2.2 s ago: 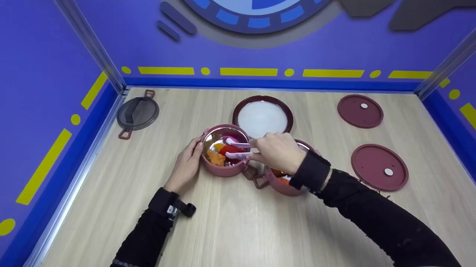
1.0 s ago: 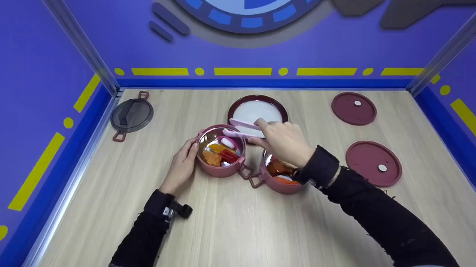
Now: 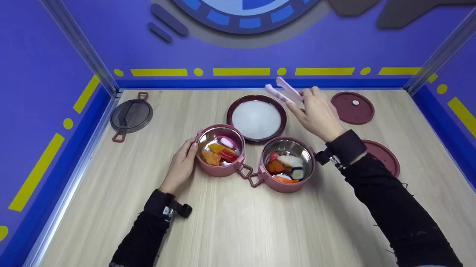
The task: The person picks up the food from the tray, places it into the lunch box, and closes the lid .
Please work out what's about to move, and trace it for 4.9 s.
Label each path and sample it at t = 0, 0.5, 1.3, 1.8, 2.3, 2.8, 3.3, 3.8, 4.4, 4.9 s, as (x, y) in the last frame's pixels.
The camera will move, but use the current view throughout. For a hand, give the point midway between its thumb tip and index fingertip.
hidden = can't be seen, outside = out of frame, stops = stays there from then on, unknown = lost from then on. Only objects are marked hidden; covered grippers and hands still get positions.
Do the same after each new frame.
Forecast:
pink-tipped tongs: (293, 98) (312, 100) (316, 113) (313, 117) (312, 119) (311, 120) (312, 121) (326, 127) stops
left hand: (201, 144) (201, 144) (201, 143) (202, 143) (201, 143) (201, 143) (201, 143) (201, 143) (200, 143) (193, 139)
right hand: (295, 102) (315, 105) (318, 121) (315, 125) (313, 127) (313, 129) (313, 131) (319, 127) (359, 129) (392, 152)

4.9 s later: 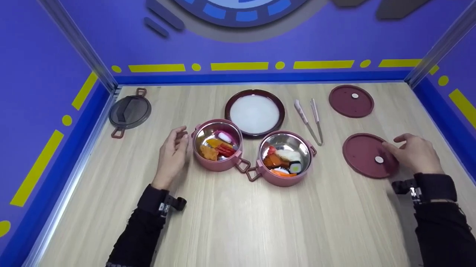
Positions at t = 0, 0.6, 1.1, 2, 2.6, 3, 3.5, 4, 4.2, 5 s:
maroon lid with white valve: (370, 156) (375, 157) (372, 147) (324, 133) (300, 135) (292, 145) (290, 152) stops
left hand: (190, 134) (201, 133) (223, 134) (292, 146) (279, 144) (274, 151) (275, 157) stops
right hand: (390, 145) (392, 155) (391, 148) (344, 130) (317, 130) (310, 147) (309, 155) stops

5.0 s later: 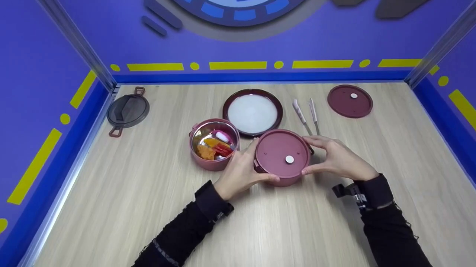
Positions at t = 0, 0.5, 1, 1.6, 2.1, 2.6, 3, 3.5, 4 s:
left hand: (274, 160) (273, 160) (274, 158) (283, 155) stops
right hand: (305, 157) (304, 156) (303, 155) (295, 152) stops

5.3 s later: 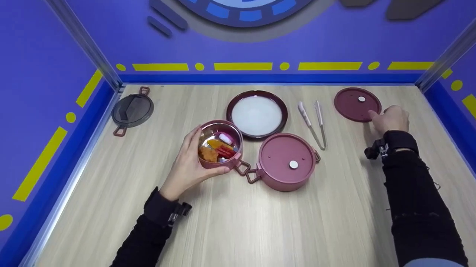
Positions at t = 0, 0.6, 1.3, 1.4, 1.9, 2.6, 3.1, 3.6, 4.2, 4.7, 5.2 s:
maroon lid with white valve: (357, 105) (357, 104) (360, 113) (360, 114) (359, 118) (355, 111) (338, 101) (303, 98) (249, 116) (223, 126) (214, 134)
right hand: (379, 115) (372, 123) (379, 125) (381, 125) (380, 128) (377, 118) (364, 106) (331, 100) (278, 113) (253, 121) (237, 129)

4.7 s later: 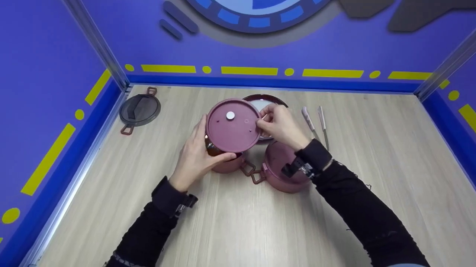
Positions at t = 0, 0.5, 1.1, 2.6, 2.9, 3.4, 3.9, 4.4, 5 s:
maroon lid with white valve: (234, 126) (224, 134) (224, 139) stops
left hand: (223, 137) (215, 142) (217, 147) (220, 141) (220, 141) (221, 142) stops
right hand: (261, 123) (244, 130) (243, 142) (238, 142) stops

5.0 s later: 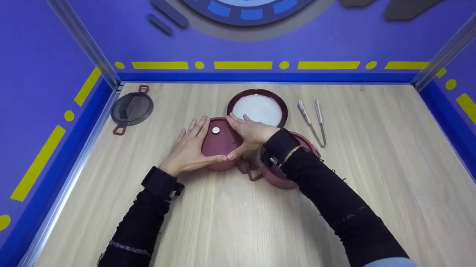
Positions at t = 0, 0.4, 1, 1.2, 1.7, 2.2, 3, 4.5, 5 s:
maroon lid with white valve: (219, 139) (219, 139) (219, 139) (219, 139) (219, 139) (218, 139) (211, 129) (269, 123) (286, 132)
pink steel-lined lunch box bowl: (220, 153) (220, 153) (220, 153) (220, 153) (220, 154) (219, 153) (214, 146) (270, 144) (287, 152)

